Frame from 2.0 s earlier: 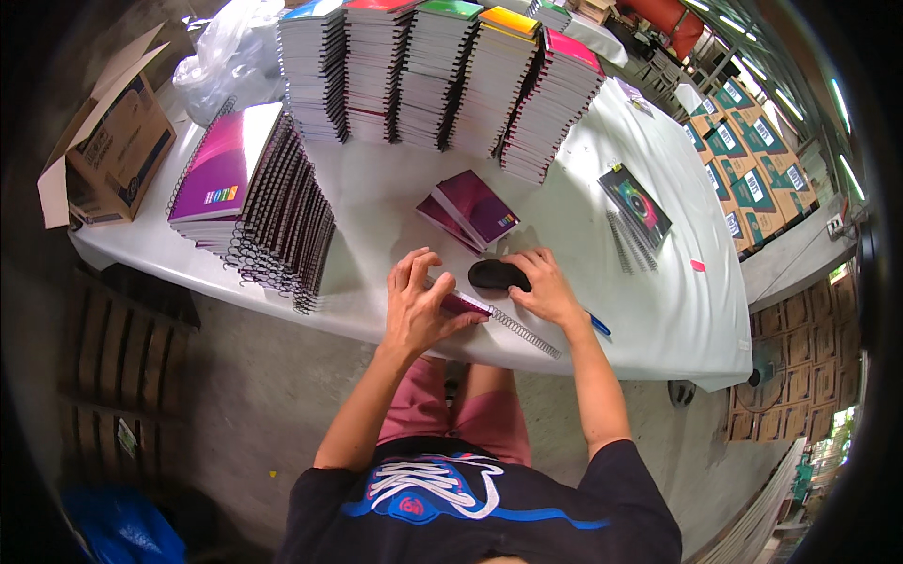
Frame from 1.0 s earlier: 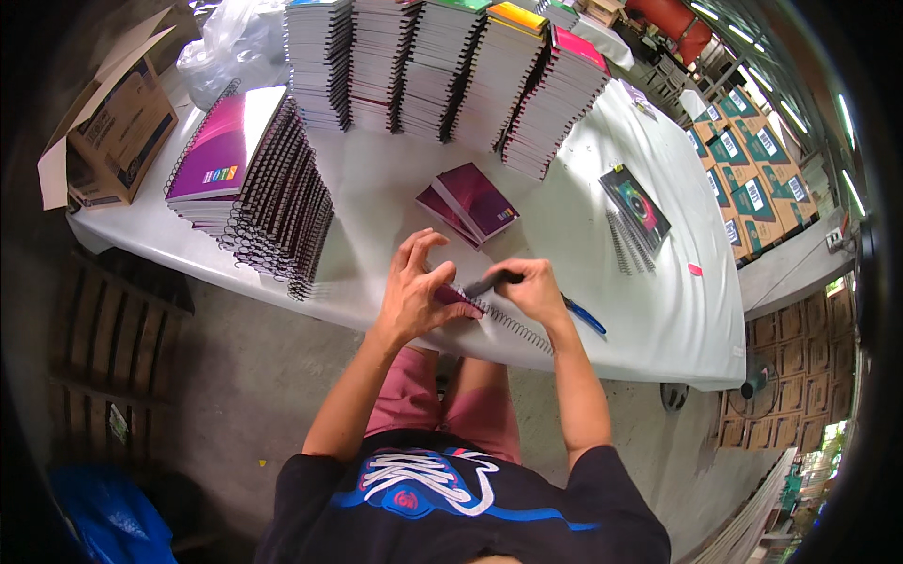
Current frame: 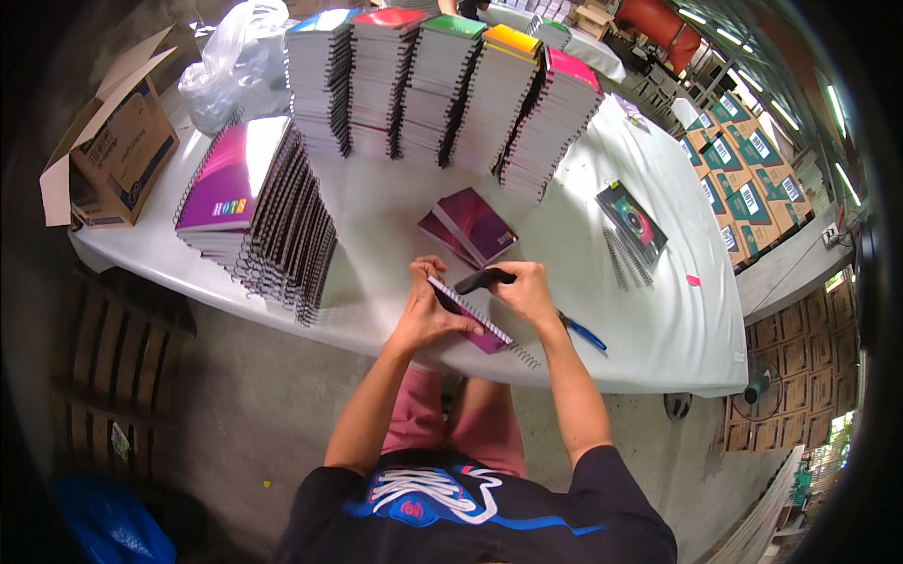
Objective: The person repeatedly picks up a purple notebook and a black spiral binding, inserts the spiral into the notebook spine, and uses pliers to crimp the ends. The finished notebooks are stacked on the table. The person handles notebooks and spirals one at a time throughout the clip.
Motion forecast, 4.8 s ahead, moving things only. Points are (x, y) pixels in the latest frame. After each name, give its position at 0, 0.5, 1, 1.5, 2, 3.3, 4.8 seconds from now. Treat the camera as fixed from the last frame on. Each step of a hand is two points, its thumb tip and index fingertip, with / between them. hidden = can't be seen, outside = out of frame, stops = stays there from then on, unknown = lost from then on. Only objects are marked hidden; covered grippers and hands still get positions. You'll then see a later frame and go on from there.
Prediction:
purple notebook: (470, 321) (469, 324) (462, 291) (466, 288) (476, 276) (281, 101) (229, 177)
black spiral binding: (487, 324) (478, 316) (478, 284) (489, 278) (492, 268) hidden hidden
black rubber pad: (484, 279) (475, 276) (520, 289) stops
blue-handled pliers: (577, 329) (577, 329) (574, 337) (532, 343) (507, 349) hidden (617, 334)
left hand: (482, 333)/(432, 274) (477, 322)/(436, 277) (464, 297)/(414, 254) (459, 303)/(388, 262) (457, 296)/(391, 260) (196, 208)/(196, 184) (267, 352)/(199, 316)
right hand: (482, 289)/(472, 280) (490, 278)/(484, 264) (569, 354)/(584, 330) (490, 365)/(494, 324) (498, 359)/(485, 327) (223, 64)/(209, 82) (486, 225)/(508, 210)

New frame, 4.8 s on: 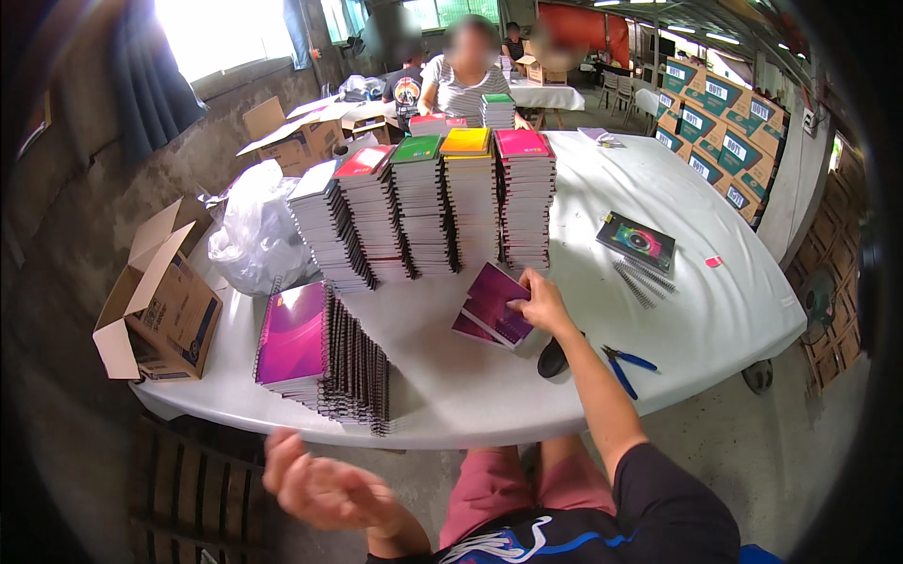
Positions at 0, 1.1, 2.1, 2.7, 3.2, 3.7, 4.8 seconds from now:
purple notebook: (499, 302) (492, 400) (504, 394) (505, 397) (502, 399) (514, 404) (518, 397)
black spiral binding: hidden (630, 277) (559, 389) (578, 393) (577, 393) (573, 404) (553, 399)
black rubber pad: (553, 358) (553, 358) (553, 358) (553, 358) (553, 358) (551, 346) (562, 379)
left hand: (355, 447)/(303, 430) (532, 396)/(504, 387) (537, 399)/(509, 385) (535, 401)/(508, 385) (533, 401)/(507, 393) (535, 405)/(505, 393) (537, 404)/(492, 370)
right hand: (511, 308)/(526, 288) (640, 285)/(632, 254) (542, 395)/(531, 380) (536, 395)/(538, 389) (537, 395)/(538, 391) (568, 341)/(555, 333) (549, 376)/(534, 373)

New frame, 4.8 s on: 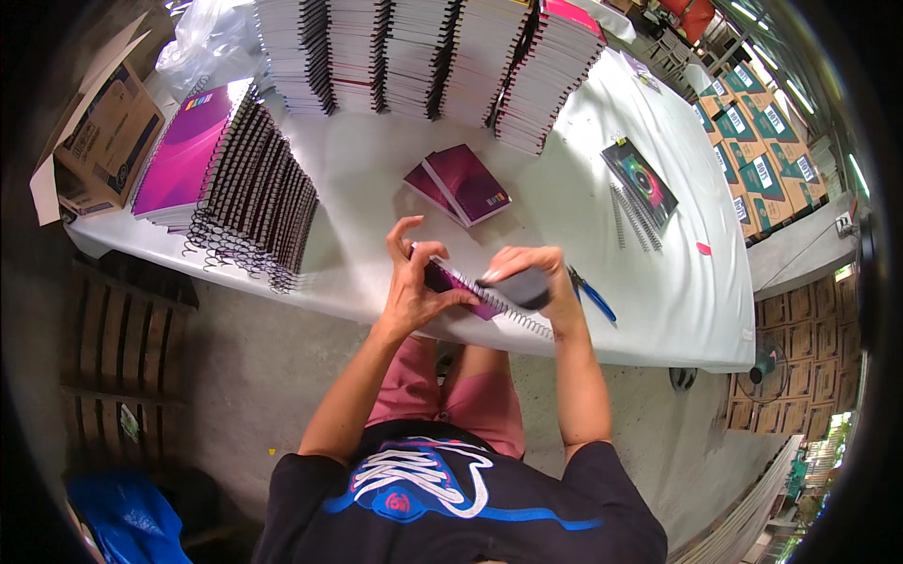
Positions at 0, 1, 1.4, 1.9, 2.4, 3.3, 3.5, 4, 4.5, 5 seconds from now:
purple notebook: (459, 289) (467, 283) (483, 287) (485, 268) (498, 255) (455, 234) (339, 82) (187, 139) stops
black spiral binding: (497, 305) (474, 268) (493, 268) (502, 253) (505, 248) (444, 203) (324, 62) (258, 129) (254, 133) hidden
black rubber pad: (518, 288) (537, 214) (563, 233) stops
blue-handled pliers: (590, 293) (590, 293) (582, 313) (542, 341) (508, 351) (604, 318) stops
left hand: (476, 303)/(438, 245) (447, 261)/(422, 243) (463, 273)/(451, 251) (479, 283)/(470, 268) (472, 282)/(469, 270) (273, 360)/(227, 318) (157, 256)/(118, 234) (131, 210)/(152, 166) (159, 184)/(157, 158) (97, 326)/(92, 279)
right hand: (502, 277)/(487, 266) (551, 236)/(555, 208) (579, 324)/(602, 301) (508, 351)/(516, 310) (519, 344)/(488, 312) (521, 192)/(526, 151) (416, 17)/outside (266, 43)/(257, 65) (258, 49)/(245, 81) (463, 153)/(489, 125)

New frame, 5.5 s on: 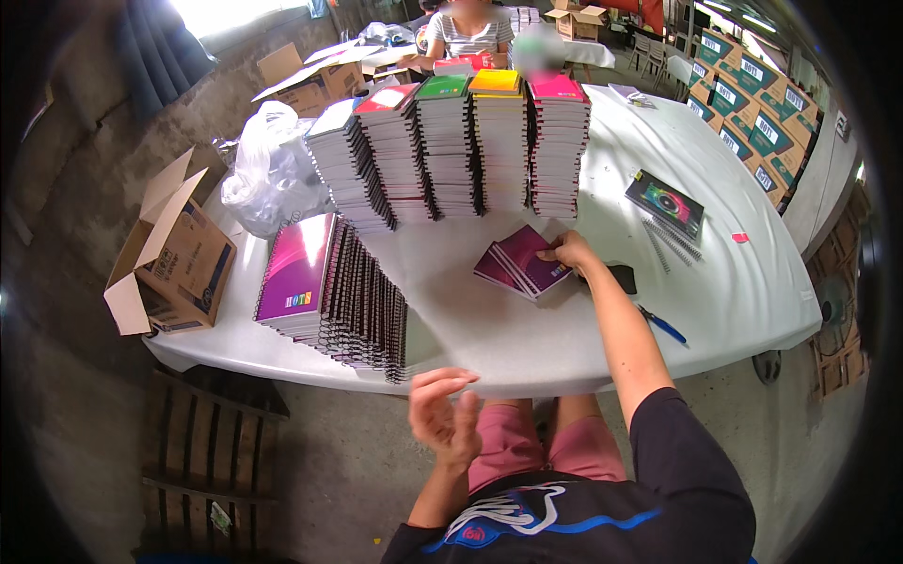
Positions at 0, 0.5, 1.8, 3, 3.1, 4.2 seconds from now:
purple notebook: (533, 258) (519, 300) (525, 345) (539, 348) stops
black spiral binding: hidden hidden (581, 348) (608, 360) (609, 356) (585, 354)
black rubber pad: (621, 279) (621, 279) (621, 279) (588, 331) (603, 331) (580, 324)
left hand: (473, 390)/(457, 379) (501, 307)/(493, 292) (561, 344)/(528, 335) (567, 353)/(530, 338) (567, 353)/(531, 337) (558, 356)/(514, 322)
right hand: (534, 256)/(549, 252) (531, 305)/(543, 291) (574, 345)/(560, 341) (592, 330)/(585, 323) (592, 329)/(584, 322) (567, 319)/(558, 313)

